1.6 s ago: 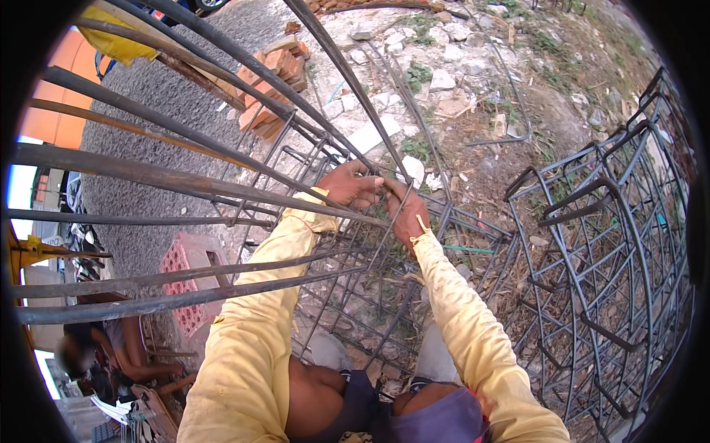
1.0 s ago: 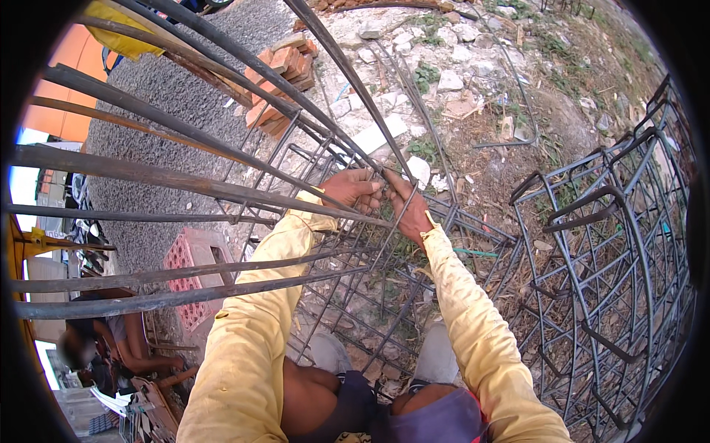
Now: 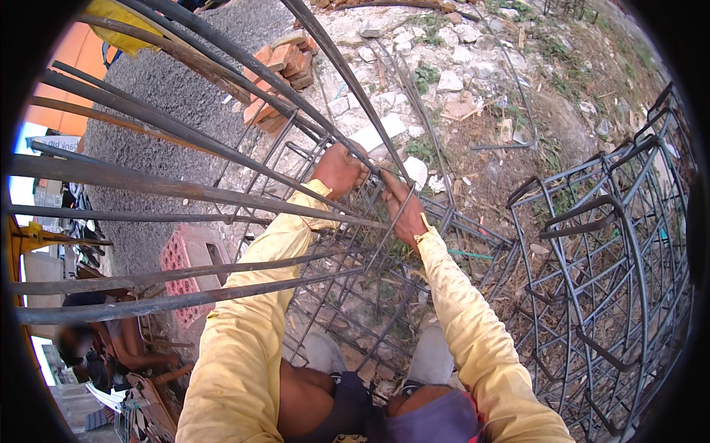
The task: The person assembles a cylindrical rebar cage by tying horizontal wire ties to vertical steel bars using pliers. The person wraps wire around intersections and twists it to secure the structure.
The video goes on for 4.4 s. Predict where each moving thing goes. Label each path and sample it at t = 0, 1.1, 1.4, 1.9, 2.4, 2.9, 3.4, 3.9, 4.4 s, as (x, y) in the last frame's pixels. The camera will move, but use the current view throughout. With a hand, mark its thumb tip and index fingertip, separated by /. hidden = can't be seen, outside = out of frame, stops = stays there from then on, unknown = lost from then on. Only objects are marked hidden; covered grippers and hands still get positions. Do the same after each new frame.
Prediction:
short piece of tie wire: (372, 169) (376, 176) (385, 184) (387, 183) (389, 176) (388, 186) (382, 182) (385, 171) (392, 169)
left hand: (364, 167)/(367, 157) (375, 178)/(377, 166) (378, 174)/(379, 166) (378, 176)/(379, 168) (380, 173)/(385, 164) (382, 177)/(386, 168) (378, 174)/(380, 167) (372, 151)/(383, 161) (389, 152)/(390, 159)
right hand: (393, 196)/(383, 172) (386, 198)/(383, 178) (392, 208)/(392, 200) (399, 191)/(397, 186) (404, 182)/(393, 191) (394, 180)/(392, 206) (419, 239)/(420, 242) (497, 348)/(495, 346) (512, 341)/(506, 335)

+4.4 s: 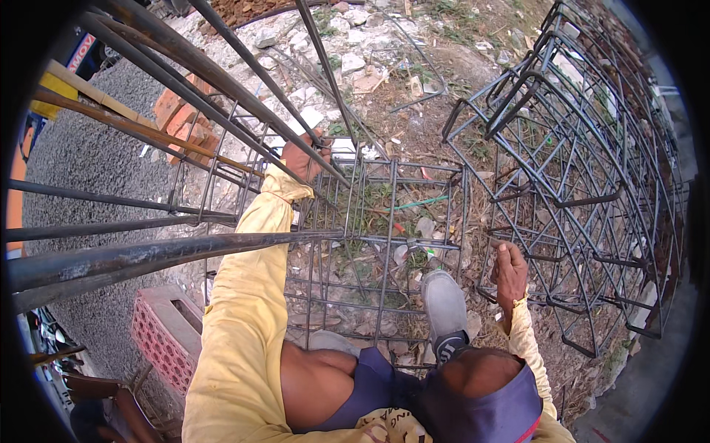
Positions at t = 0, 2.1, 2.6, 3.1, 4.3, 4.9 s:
pliers with orange and yellow handles: (397, 229) (410, 238) (362, 196) (360, 182) (353, 186) (362, 182)
short piece of tie wire: (324, 143) (315, 150) stops
left hand: (316, 129)/(319, 135) (304, 134)/(307, 141) stops
right hand: (501, 244)/(492, 244) (408, 249)/(400, 238) (375, 214)/(363, 189) (367, 206)/(355, 177) (363, 208)/(368, 183) (361, 194)/(368, 203)

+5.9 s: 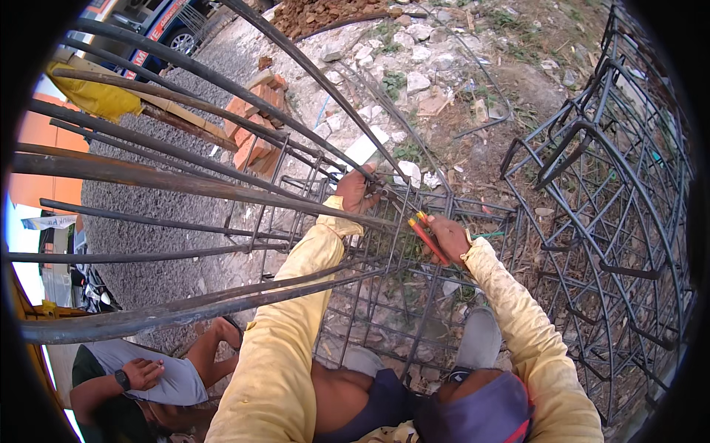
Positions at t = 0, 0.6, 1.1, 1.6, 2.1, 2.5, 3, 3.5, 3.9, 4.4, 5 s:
left hand: (371, 166)/(374, 170) (370, 166)/(374, 170) (371, 167)/(375, 169) (374, 165)/(379, 167) (373, 166)/(377, 169) (372, 163)/(379, 168) (370, 165)/(377, 168) (370, 166)/(375, 170) (367, 168)/(374, 171) (349, 174)/(358, 175) (306, 204)/(339, 202)
right hand: (422, 222)/(421, 237) (418, 240)/(432, 220) (420, 223)/(421, 237) (420, 245)/(429, 229) (432, 218)/(417, 246) (415, 246)/(427, 234) (422, 243)/(430, 228) (433, 214)/(420, 245) (431, 215)/(416, 239) (431, 219)/(417, 243) (433, 248)/(419, 226)

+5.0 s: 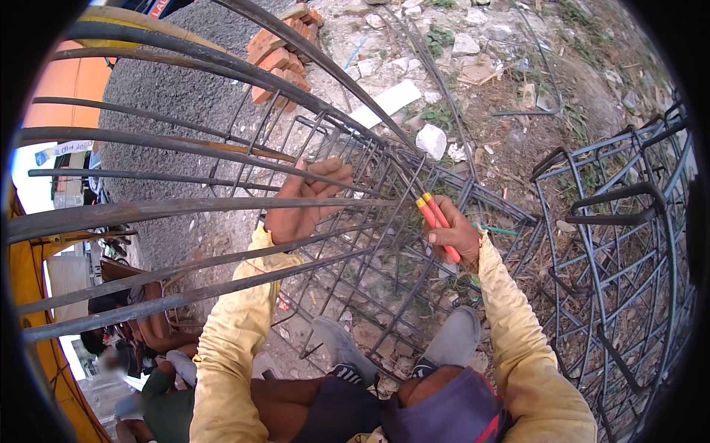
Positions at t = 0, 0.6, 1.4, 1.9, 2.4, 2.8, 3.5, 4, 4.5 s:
pliers with orange and yellow handles: (424, 202) (426, 201) (435, 209) (470, 228) (457, 234) (450, 248) stops
left hand: (299, 162)/(339, 163) (309, 166)/(339, 170) (315, 168)/(343, 170) (318, 168)/(342, 171) (332, 169)/(349, 166) (344, 162)/(366, 161) (294, 232)/(304, 228) (289, 175)/(290, 173) (298, 175)/(301, 170)
right hand: (432, 238)/(424, 207) (443, 203)/(416, 223) (446, 214)/(433, 233) (455, 256)/(471, 245) (443, 261)/(465, 246) (409, 225)/(428, 188) (409, 149)/(418, 179) (457, 143)/(448, 168) (455, 140)/(447, 171)

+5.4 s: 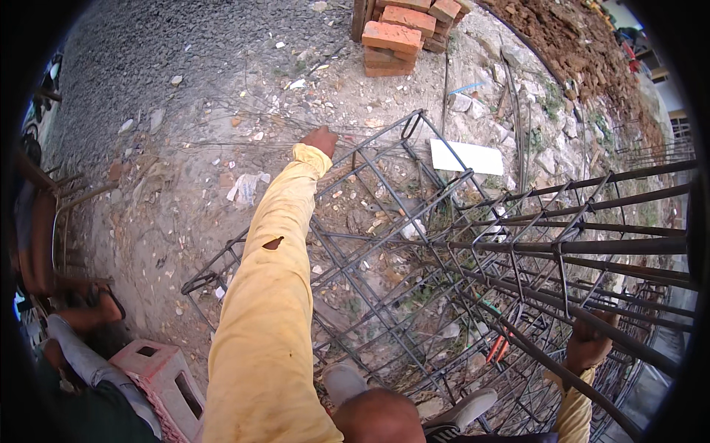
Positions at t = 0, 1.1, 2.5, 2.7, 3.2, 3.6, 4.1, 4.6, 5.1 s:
long strand of tie wire: (300, 130) (337, 83) (375, 301) hidden hidden hidden hidden hidden hidden
right hand: (617, 316)/(602, 329) (609, 292)/(590, 315) (476, 380)/(473, 375) (440, 359)/(443, 350) (432, 348)/(433, 344) (438, 361)/(437, 356) (498, 373)/(501, 361) (547, 393)/(540, 387) (586, 397)/(584, 387)

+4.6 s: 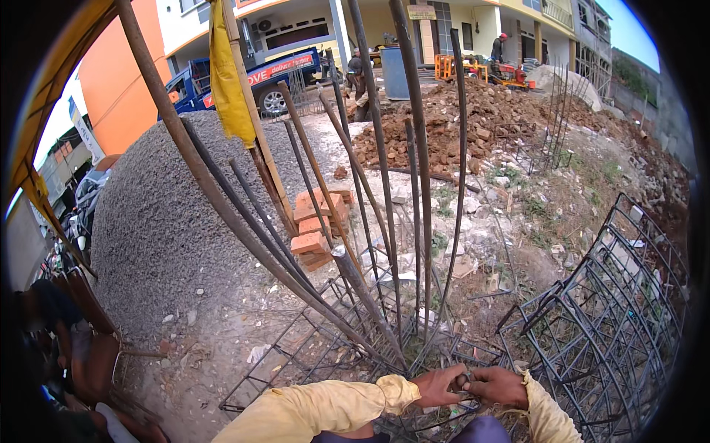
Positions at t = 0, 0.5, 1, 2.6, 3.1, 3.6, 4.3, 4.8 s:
square rebar stirrup: hidden (481, 372) (545, 312) (419, 82) outside outside (347, 95) (356, 118)
square rebar stirrup: hidden (460, 371) (471, 379) (472, 405) (361, 391) (139, 274) (192, 224) (220, 219)
left hand: (463, 399)/(461, 381) (464, 366)/(449, 358) (460, 373)/(443, 369) (472, 410)/(461, 403) (322, 399)/(360, 427) (130, 213)/(163, 177) (181, 124)/(244, 100) (207, 133)/(266, 103)
right hand: (466, 390)/(466, 391) (491, 368)/(483, 362) (587, 269)/(587, 268) (466, 25)/(463, 38) outside unknown

